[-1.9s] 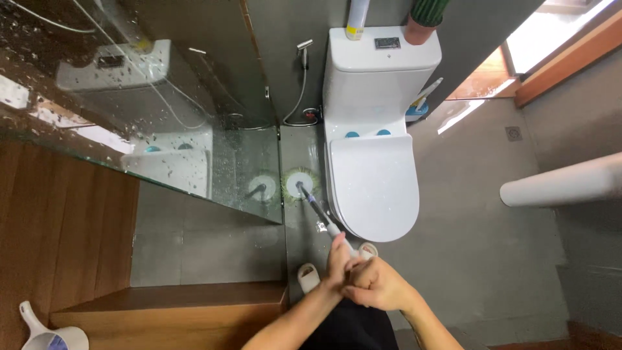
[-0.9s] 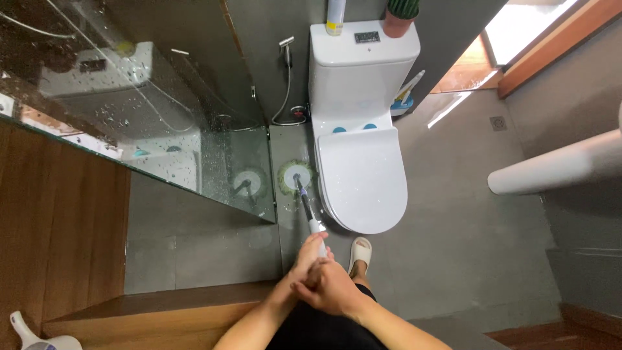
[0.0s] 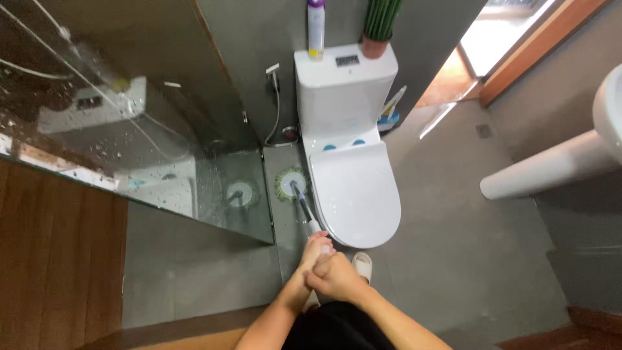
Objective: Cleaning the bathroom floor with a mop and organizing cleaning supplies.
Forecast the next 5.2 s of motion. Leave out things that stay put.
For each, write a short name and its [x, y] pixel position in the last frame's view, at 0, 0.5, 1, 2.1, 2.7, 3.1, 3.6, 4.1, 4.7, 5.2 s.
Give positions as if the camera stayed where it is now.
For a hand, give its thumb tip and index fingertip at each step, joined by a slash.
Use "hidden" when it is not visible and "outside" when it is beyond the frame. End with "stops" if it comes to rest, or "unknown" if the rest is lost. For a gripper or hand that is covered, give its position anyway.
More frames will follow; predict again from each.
spin mop with round green head: [306, 209] [313, 181] [348, 213] [436, 342] [500, 237] [506, 281] [506, 223] [554, 271] [595, 228] [606, 242]
left hand: [329, 240]/[326, 231] [314, 207]/[316, 206] [375, 249]/[365, 233] [421, 299]/[410, 299] [480, 214]/[473, 215] [488, 253]/[478, 256] [477, 206]/[473, 206] [517, 246]/[513, 246] [561, 214]/[555, 209] [576, 230]/[571, 227]
right hand: [307, 272]/[323, 280] [319, 245]/[326, 248] [379, 263]/[387, 267] [480, 297]/[491, 288] [558, 182]/[564, 189] [549, 234]/[549, 238] [560, 174]/[558, 181] [598, 209]/[607, 214] outside outside

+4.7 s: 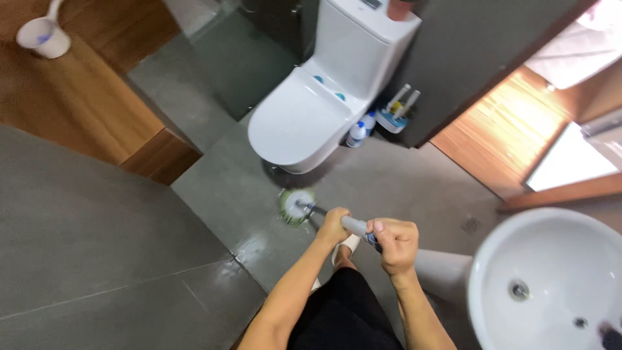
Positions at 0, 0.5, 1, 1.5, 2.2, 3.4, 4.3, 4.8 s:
spin mop with round green head: [323, 213] [320, 232] [372, 206] [443, 157] [337, 226] [370, 258] [364, 276] [432, 283]
left hand: [351, 226]/[350, 218] [346, 247]/[344, 241] [403, 222]/[397, 212] [457, 189]/[455, 183] [370, 226]/[361, 228] [399, 280]/[399, 271] [401, 283]/[395, 280] [448, 290]/[449, 282]
right hand: [379, 223]/[371, 232] [396, 232]/[398, 253] [468, 204]/[456, 209] [514, 180]/[505, 191] [400, 218]/[401, 229] [468, 291]/[475, 305] [469, 298]/[455, 301] [559, 298]/[539, 318]

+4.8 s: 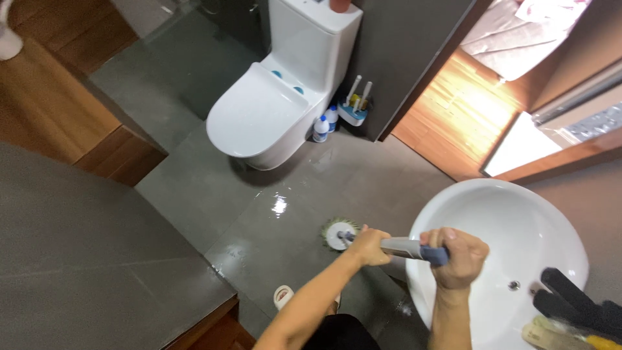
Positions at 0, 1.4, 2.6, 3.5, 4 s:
spin mop with round green head: [364, 242] [231, 128] [244, 84] [238, 86] [194, 95]
green plant in terracotta pot: [339, 5] [339, 5] outside outside outside
left hand: [389, 254]/[391, 247] [281, 105]/[275, 104] [277, 71]/[269, 71] [276, 67]/[267, 68] [223, 67]/[218, 70]
right hand: [454, 231]/[440, 252] [325, 32]/[327, 31] outside [319, 35]/[325, 35] [204, 29]/[210, 42]

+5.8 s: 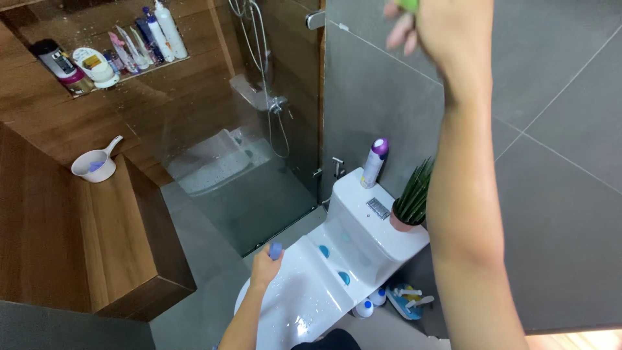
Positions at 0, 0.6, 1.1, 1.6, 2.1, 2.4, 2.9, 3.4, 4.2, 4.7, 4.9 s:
spin mop with round green head: [274, 253] [279, 249] [281, 248] [286, 252] [211, 340] outside outside outside outside outside outside
green plastic clothes hanger: [408, 5] [500, 9] [489, 12] [508, 16] [508, 16] hidden hidden hidden hidden hidden hidden
left hand: [283, 250]/[277, 250] [287, 247]/[282, 247] [289, 247]/[284, 246] [294, 251]/[289, 250] [261, 281]/[255, 276] [224, 344]/[220, 336] outside outside outside outside outside
right hand: outside outside/[522, 23] [582, 9]/[541, 42] [411, 124]/[407, 128] [240, 277]/[243, 267] [210, 343]/[219, 342] outside outside outside outside outside

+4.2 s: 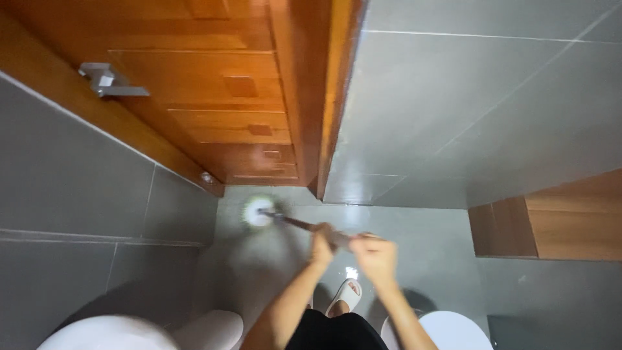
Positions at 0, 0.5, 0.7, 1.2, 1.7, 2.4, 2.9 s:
spin mop with round green head: [302, 225] [282, 230] [264, 232] [380, 268] [513, 280] [301, 282] [305, 295]
left hand: [341, 227]/[337, 232] [313, 250]/[313, 243] [290, 253]/[289, 238] [415, 299]/[408, 288] [509, 318]/[513, 314] [328, 279]/[328, 272] [343, 301]/[341, 291]
right hand: [355, 241]/[353, 244] [335, 255]/[333, 260] [303, 258]/[303, 264] [479, 305]/[474, 325] [616, 349]/outside [344, 268]/[351, 286] [372, 296]/[381, 320]

